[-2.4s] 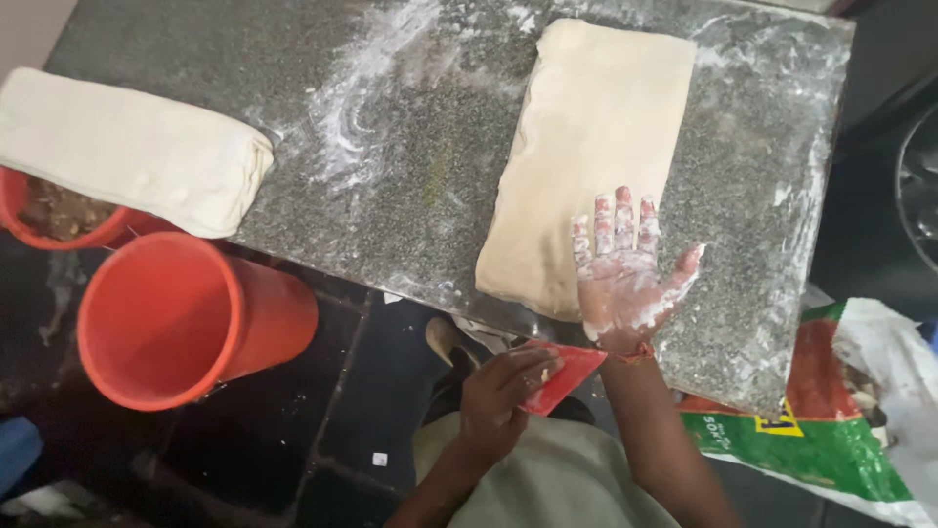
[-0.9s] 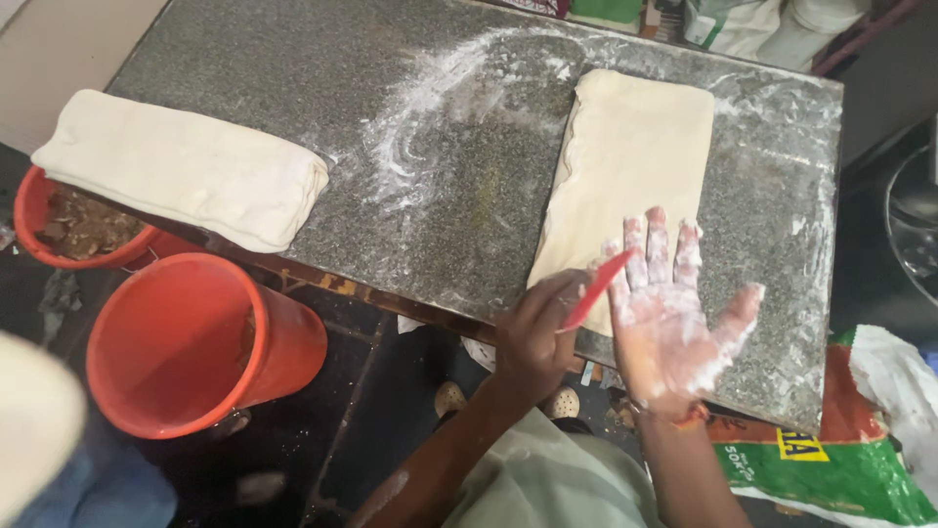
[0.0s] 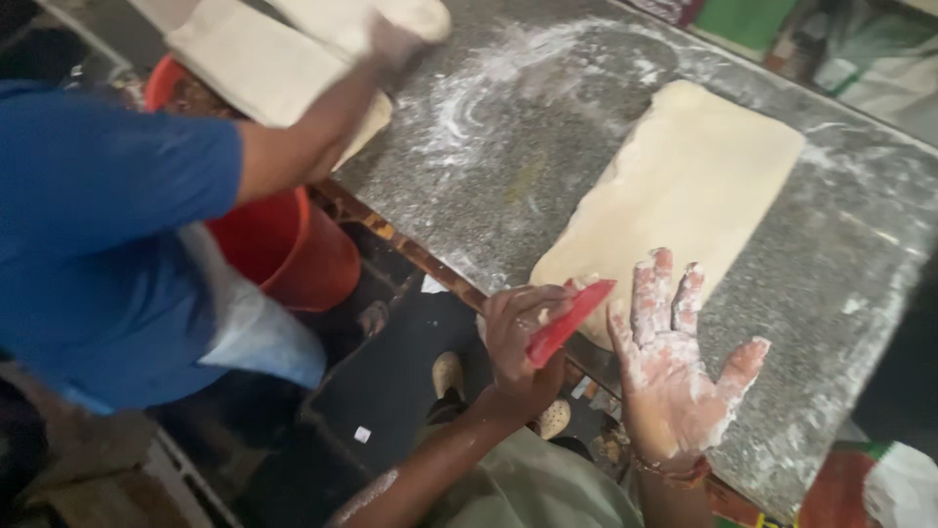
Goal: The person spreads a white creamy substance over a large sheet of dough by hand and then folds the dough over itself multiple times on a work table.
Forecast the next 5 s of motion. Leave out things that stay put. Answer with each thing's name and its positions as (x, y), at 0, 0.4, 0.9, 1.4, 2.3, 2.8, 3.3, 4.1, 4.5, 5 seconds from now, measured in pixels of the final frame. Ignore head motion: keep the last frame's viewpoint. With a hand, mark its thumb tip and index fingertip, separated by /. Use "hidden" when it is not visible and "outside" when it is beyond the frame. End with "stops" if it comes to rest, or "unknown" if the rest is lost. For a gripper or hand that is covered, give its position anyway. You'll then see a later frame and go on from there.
red plastic dough scraper: (567, 321) (538, 372) (479, 409) (455, 430) outside outside outside outside outside outside
left hand: (563, 330)/(564, 309) (542, 375)/(527, 361) (490, 411)/(474, 388) (465, 433)/(456, 421) outside outside outside outside outside outside
right hand: (773, 344)/(700, 267) (768, 318)/(709, 236) (643, 456)/(611, 354) outside/(657, 429) outside outside outside outside/(816, 526) outside/(720, 491) outside

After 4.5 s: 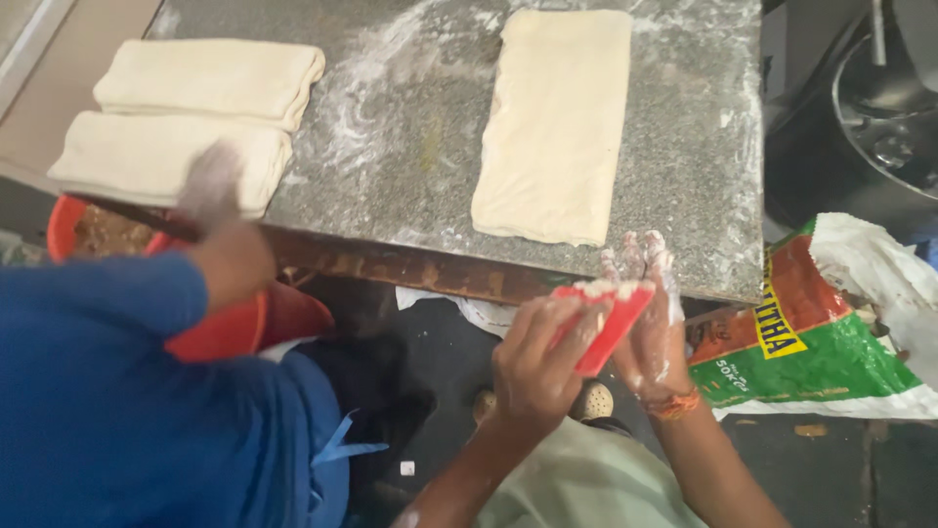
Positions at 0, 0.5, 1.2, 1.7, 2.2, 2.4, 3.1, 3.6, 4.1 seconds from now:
red plastic dough scraper: (601, 323) (629, 365) (603, 336) (578, 322) (597, 326) (599, 301) (563, 322) (604, 343) (604, 299)
left hand: (589, 352)/(601, 316) (613, 381)/(636, 357) (574, 367)/(592, 319) (559, 340)/(574, 301) (566, 339)/(590, 307) (574, 322)/(591, 288) (532, 353)/(553, 316) (566, 348)/(590, 328) (573, 315)/(598, 285)
right hand: (661, 268)/(646, 238) (656, 260)/(718, 228) (615, 277)/(683, 226) (599, 274)/(647, 221) (593, 245)/(691, 196) (602, 243)/(707, 203) (550, 287)/(597, 250) (577, 297)/(614, 267) (557, 335)/(558, 302)

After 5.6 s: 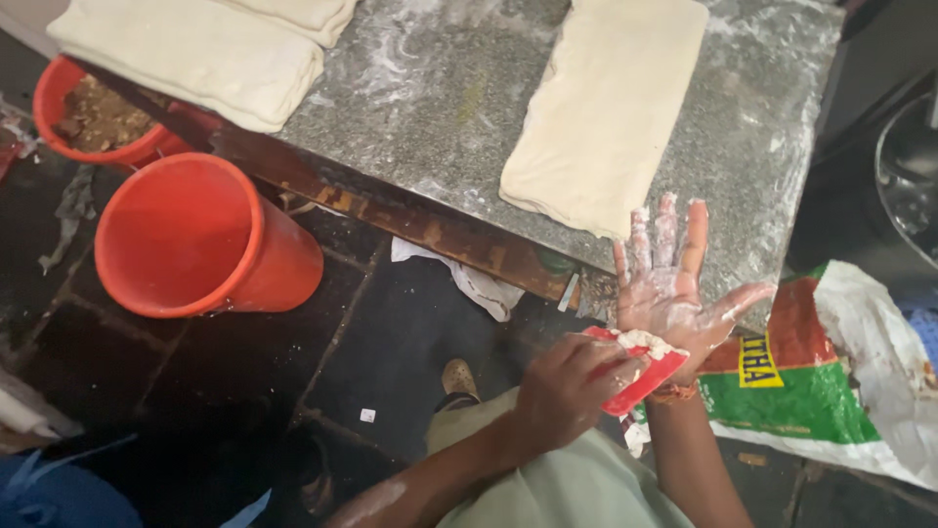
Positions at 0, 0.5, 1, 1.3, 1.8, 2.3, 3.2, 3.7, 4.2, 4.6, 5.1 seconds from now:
red plastic dough scraper: (635, 368) (631, 280) (638, 353) (647, 293) (626, 270) (617, 277) (710, 254) (725, 262) (642, 197) (686, 273) (683, 323)
left hand: (604, 385)/(633, 362) (602, 300)/(621, 262) (599, 365)/(628, 329) (609, 312)/(638, 274) (590, 298)/(610, 270) (588, 287)/(605, 243) (679, 264)/(728, 234) (676, 264)/(733, 231) (632, 223)/(645, 176) (661, 285)/(685, 246) (642, 335)/(673, 309)
right hand: (778, 292)/(699, 200) (751, 307)/(649, 222) (848, 313)/(789, 196) (783, 364)/(739, 234) (643, 326)/(675, 227) (610, 381)/(593, 330) (603, 390)/(624, 336) (618, 388)/(636, 352) (776, 392)/(833, 238) (731, 301)/(803, 218) (840, 294)/(744, 194)

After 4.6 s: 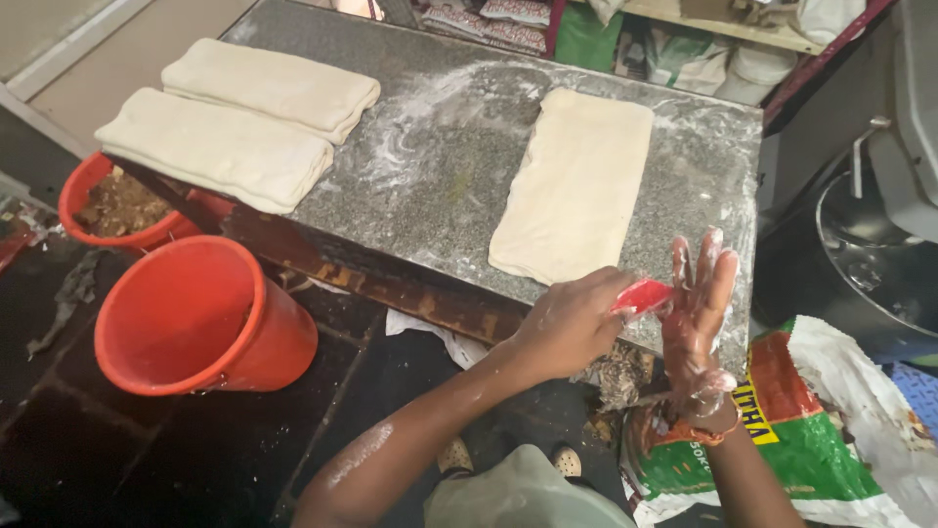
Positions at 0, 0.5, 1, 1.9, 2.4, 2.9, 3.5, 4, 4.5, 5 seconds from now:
red plastic dough scraper: (639, 299) (641, 344) (630, 310) (586, 303) (595, 267) (612, 243) (662, 273) (733, 286) (651, 232) (629, 189)
left hand: (620, 311)/(636, 276) (608, 358)/(631, 332) (592, 324)/(614, 297) (576, 317)/(580, 286) (582, 286)/(604, 258) (588, 257)/(627, 231) (653, 259)/(657, 257) (708, 291)/(727, 279) (641, 248)/(663, 230) (619, 202)/(632, 186)
right hand: (680, 323)/(733, 252) (763, 309)/(682, 233) (753, 335)/(645, 277) (657, 398)/(597, 354) (584, 412)/(577, 361) (586, 374)/(605, 345) (613, 360)/(628, 331) (664, 384)/(647, 338) (639, 351)/(628, 308) (617, 303)/(639, 237)

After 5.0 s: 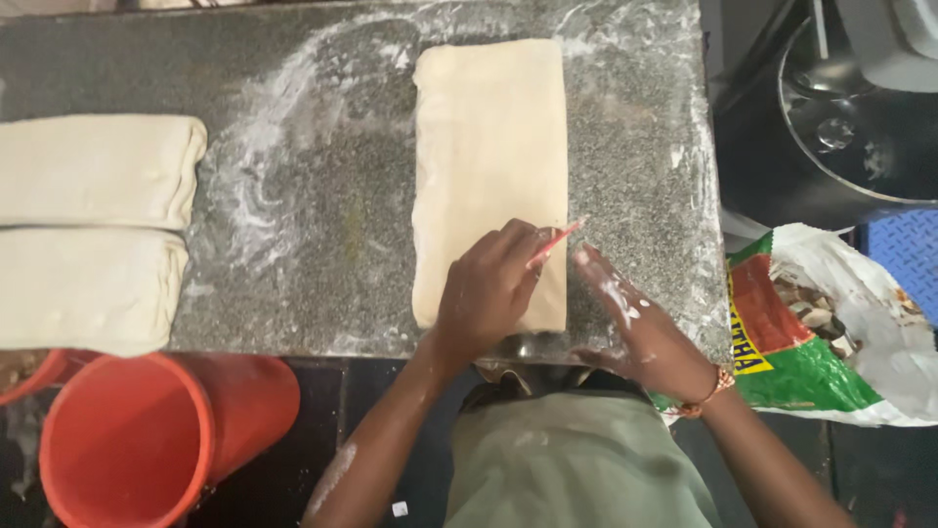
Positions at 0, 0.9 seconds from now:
red plastic dough scraper: (553, 243) (619, 148)
left hand: (544, 266)/(555, 238) (613, 158)/(609, 152)
right hand: (578, 359)/(583, 271) (607, 282)/(595, 204)

